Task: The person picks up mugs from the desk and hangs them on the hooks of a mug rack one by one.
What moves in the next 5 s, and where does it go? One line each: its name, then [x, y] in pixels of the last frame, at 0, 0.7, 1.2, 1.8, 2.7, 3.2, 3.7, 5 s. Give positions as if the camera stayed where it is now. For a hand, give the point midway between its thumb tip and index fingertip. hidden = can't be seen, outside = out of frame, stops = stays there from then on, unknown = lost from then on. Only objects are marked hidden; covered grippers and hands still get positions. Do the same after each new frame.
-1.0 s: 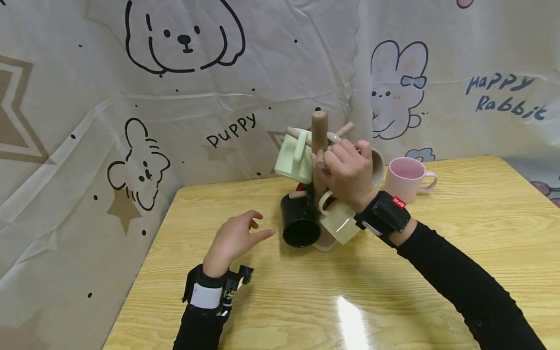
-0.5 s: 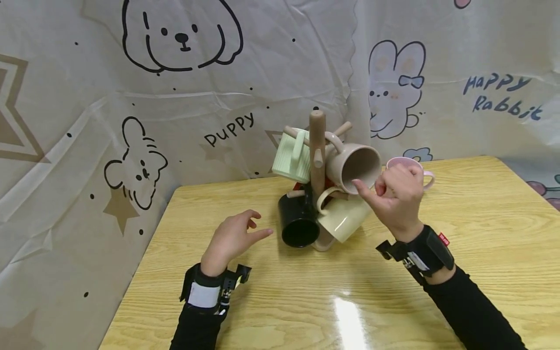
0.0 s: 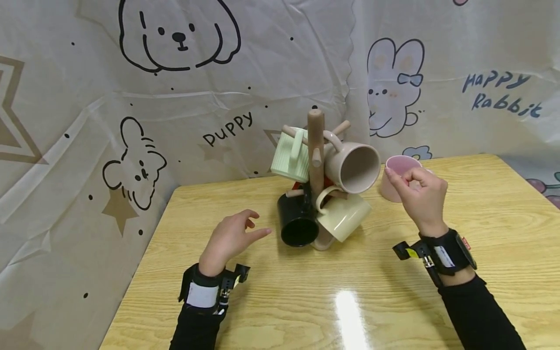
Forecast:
pink mug: [399, 177] [399, 177] [402, 179] [411, 171] [407, 189] [400, 227] [306, 246] [300, 252]
left hand: [259, 222] [259, 223] [258, 225] [256, 224] [256, 224] [256, 224] [256, 225] [294, 215]
right hand: [386, 182] [411, 159] [416, 178] [423, 172] unknown

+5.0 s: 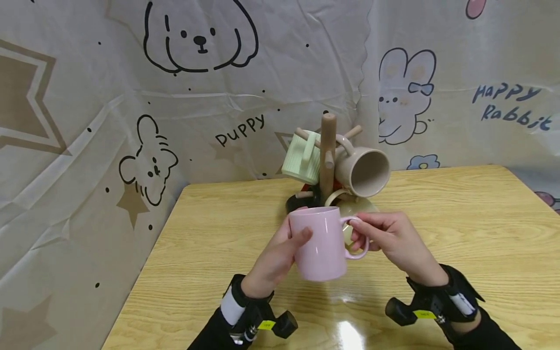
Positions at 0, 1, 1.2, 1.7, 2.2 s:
pink mug: [320, 243] [304, 217] [299, 196] [305, 189] [308, 190]
left hand: [305, 215] [292, 198] [284, 181] [292, 175] [294, 176]
right hand: [341, 224] [364, 202] [372, 201] [369, 203] [364, 207]

